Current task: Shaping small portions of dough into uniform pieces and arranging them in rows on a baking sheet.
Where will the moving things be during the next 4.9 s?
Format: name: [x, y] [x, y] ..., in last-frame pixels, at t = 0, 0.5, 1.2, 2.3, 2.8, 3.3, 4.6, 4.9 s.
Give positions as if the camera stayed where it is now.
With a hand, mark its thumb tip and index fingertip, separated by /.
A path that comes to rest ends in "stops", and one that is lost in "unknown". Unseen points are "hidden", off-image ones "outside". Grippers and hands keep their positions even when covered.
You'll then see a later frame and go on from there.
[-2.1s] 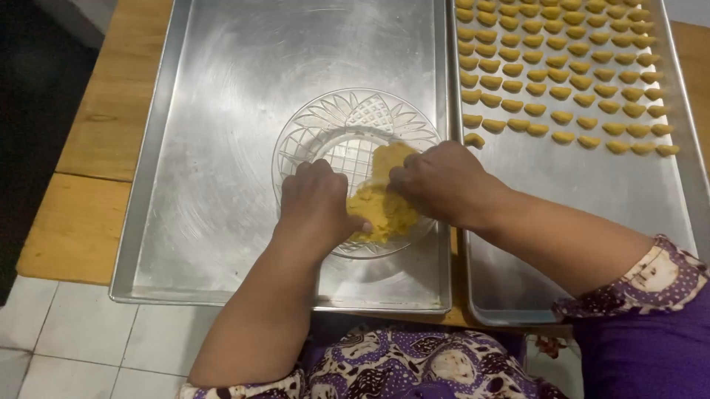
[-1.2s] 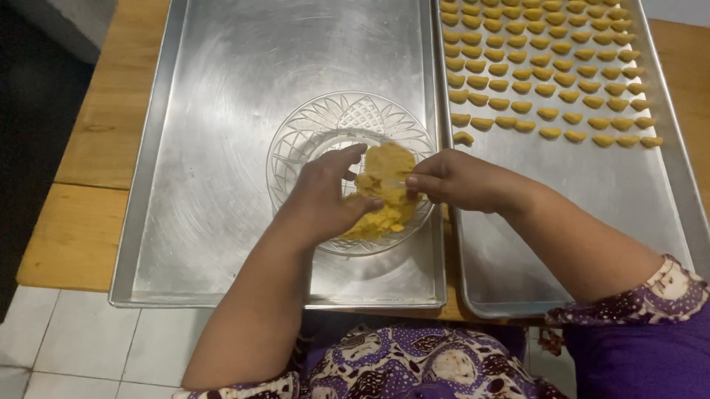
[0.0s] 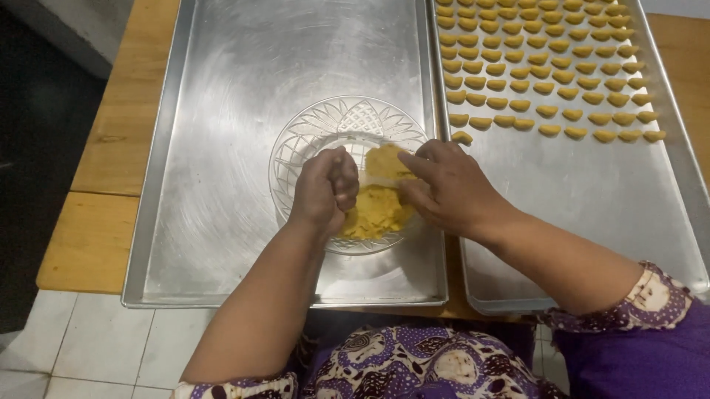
translucent plastic spoon: [385, 182] hidden hidden [430, 180] stops
small yellow dough piece: hidden [394, 177] hidden hidden hidden hidden hidden [400, 192]
left hand: [343, 147]/[352, 174] [376, 137]/[419, 133] [393, 152]/[404, 124] [316, 124]/[375, 112] [324, 142]/[432, 116] [347, 157]/[426, 114] [341, 157]/[401, 126] [331, 144]/[435, 136]
right hand: [404, 181]/[400, 158] [440, 170]/[407, 85] [388, 163]/[384, 145] [347, 282]/[310, 196] [383, 210]/[395, 103] [375, 200]/[413, 100] [367, 266]/[358, 162] [429, 139]/[429, 60]

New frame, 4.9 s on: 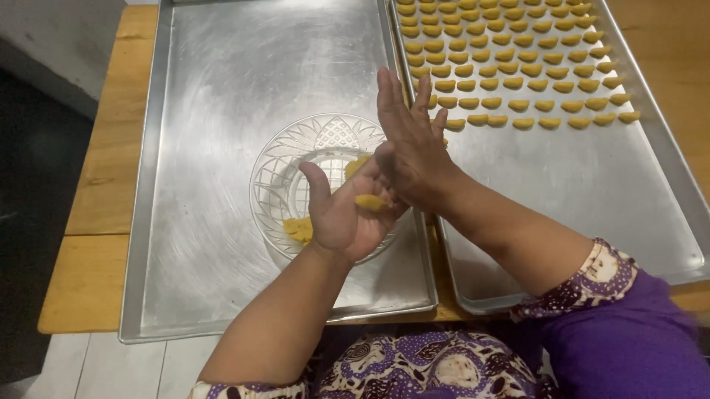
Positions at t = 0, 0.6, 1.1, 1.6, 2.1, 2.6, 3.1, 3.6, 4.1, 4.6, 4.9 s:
small yellow dough piece: [371, 203] [362, 212] [371, 205] [417, 187] [420, 186] [421, 192] [435, 199] [450, 146] [438, 156] stops
left hand: [298, 165]/[399, 145] [301, 158]/[398, 147] [302, 169]/[383, 145] [407, 199]/[411, 166] [416, 200]/[409, 170] [410, 196]/[415, 182] [426, 198]/[430, 190] [475, 226]/[479, 212] [466, 226]/[465, 202] stops
right hand: [385, 151]/[383, 75] [338, 202]/[340, 132] [376, 230]/[369, 194] [417, 190]/[409, 179] [424, 198]/[421, 171] [428, 197]/[424, 180] [441, 205]/[436, 192] [453, 154]/[454, 139] [442, 162]/[443, 149] [442, 166]/[443, 154] [445, 165]/[445, 158]

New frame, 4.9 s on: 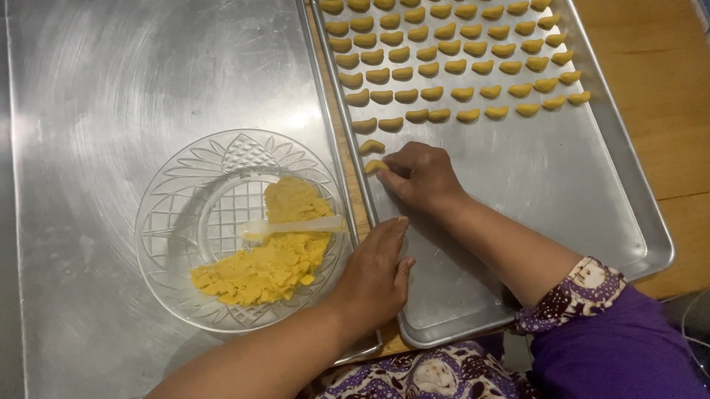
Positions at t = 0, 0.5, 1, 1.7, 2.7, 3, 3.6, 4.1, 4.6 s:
translucent plastic spoon: [292, 226] [292, 226] [282, 228] [289, 181] [304, 231] [307, 214] [275, 189] [305, 235] [305, 235]
left hand: [409, 258]/[404, 223] [412, 268]/[407, 229] [239, 241]/[241, 220] [286, 283]/[261, 256] [289, 261]/[257, 206] [308, 233]/[284, 192] [221, 209]/[237, 184] [259, 225]/[271, 175] [305, 164]/[377, 162]
right hand: [385, 172]/[385, 163] [384, 171]/[387, 156] [303, 234]/[299, 219] [351, 193]/[306, 176] [313, 230]/[315, 224] [318, 216]/[313, 217] [315, 222]/[307, 199] [299, 230]/[295, 180] [367, 353]/[338, 231]

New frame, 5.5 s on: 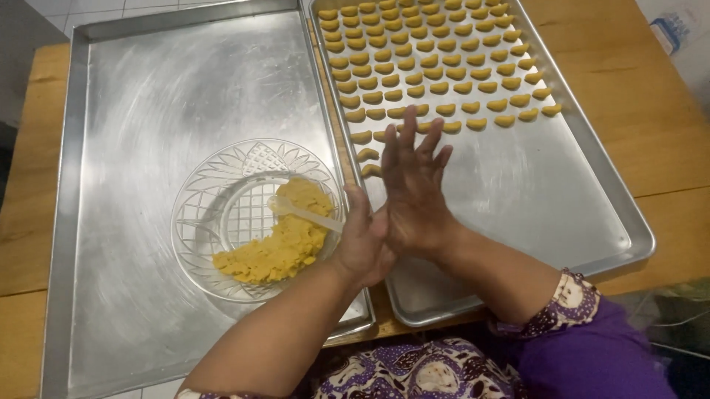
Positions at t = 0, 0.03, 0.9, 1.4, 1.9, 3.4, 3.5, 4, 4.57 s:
small yellow dough piece: hidden hidden [382, 236] hidden hidden [376, 217] [375, 218] [389, 204] [390, 179]
left hand: [343, 187]/[425, 174] [344, 218]/[403, 178] [336, 201]/[397, 179] [335, 210]/[405, 173] [346, 259]/[392, 158] [303, 190]/[382, 166] [303, 191]/[377, 165] [354, 191]/[373, 166] [343, 170]/[351, 162]
right hand: [364, 229]/[385, 131] [370, 228]/[387, 129] [355, 251]/[361, 166] [385, 224]/[429, 126] [365, 251]/[389, 153] [368, 249]/[368, 210] [370, 239]/[368, 211] [387, 211]/[385, 197] [394, 183]/[395, 175]

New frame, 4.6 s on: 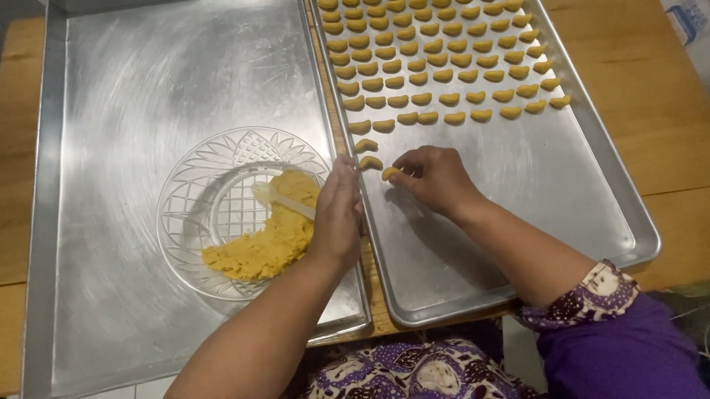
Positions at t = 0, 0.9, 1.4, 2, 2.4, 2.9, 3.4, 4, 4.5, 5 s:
translucent plastic spoon: [290, 203] [290, 203] [290, 203] [290, 203] [290, 203] [275, 194] [256, 211] [229, 236] [260, 214] [262, 226]
small yellow dough piece: [390, 173] [377, 182] stops
left hand: [342, 166]/[351, 155] [353, 167]/[359, 164] [352, 167]/[355, 165] [351, 166]/[364, 164] [210, 191]/[218, 179] [201, 259]/[199, 238] [205, 266]/[193, 257] [201, 230]/[188, 210] [228, 214]/[232, 196] [223, 200]/[242, 183]
right hand: [395, 177]/[396, 168] [382, 188]/[380, 175] [388, 183]/[386, 184] [387, 181]/[389, 172] [320, 211]/[316, 198] [303, 199]/[303, 186] [270, 250]/[260, 238] [243, 231]/[250, 231] [294, 224]/[294, 226] [278, 223]/[290, 186]

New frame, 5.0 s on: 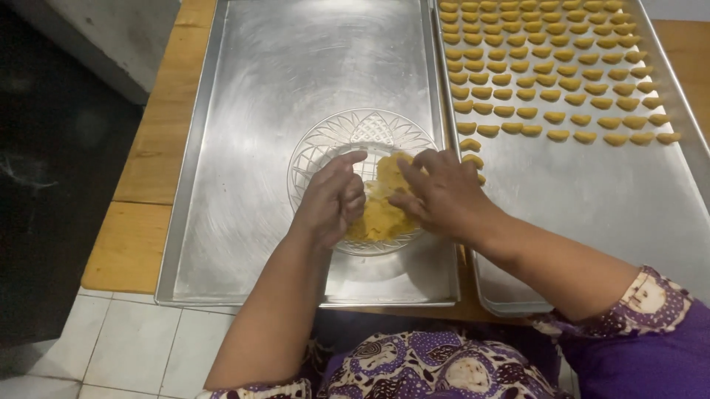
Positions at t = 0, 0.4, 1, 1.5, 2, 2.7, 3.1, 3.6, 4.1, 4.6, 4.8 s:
translucent plastic spoon: [384, 193] [401, 190] [440, 184] stops
small yellow dough piece: hidden hidden [392, 167] [376, 169] hidden hidden hidden hidden hidden [479, 204] [483, 203]
left hand: [351, 165]/[364, 155] [373, 128]/[420, 130] [384, 142]/[394, 130] [322, 133]/[394, 126] [433, 94]/[529, 100] [434, 230]/[484, 130] [442, 164]/[506, 151] [440, 170]/[526, 138] [438, 164]/[527, 148] [426, 152]/[522, 161] [430, 156]/[505, 151]
right hand: [392, 195]/[401, 166] [402, 156]/[381, 122] [395, 158]/[390, 147] [425, 150]/[426, 175] [456, 216]/[453, 125] [437, 290]/[440, 208] [437, 286]/[472, 187] [473, 188]/[541, 114] [483, 182]/[544, 106] [488, 196]/[504, 145] [478, 226]/[488, 189]

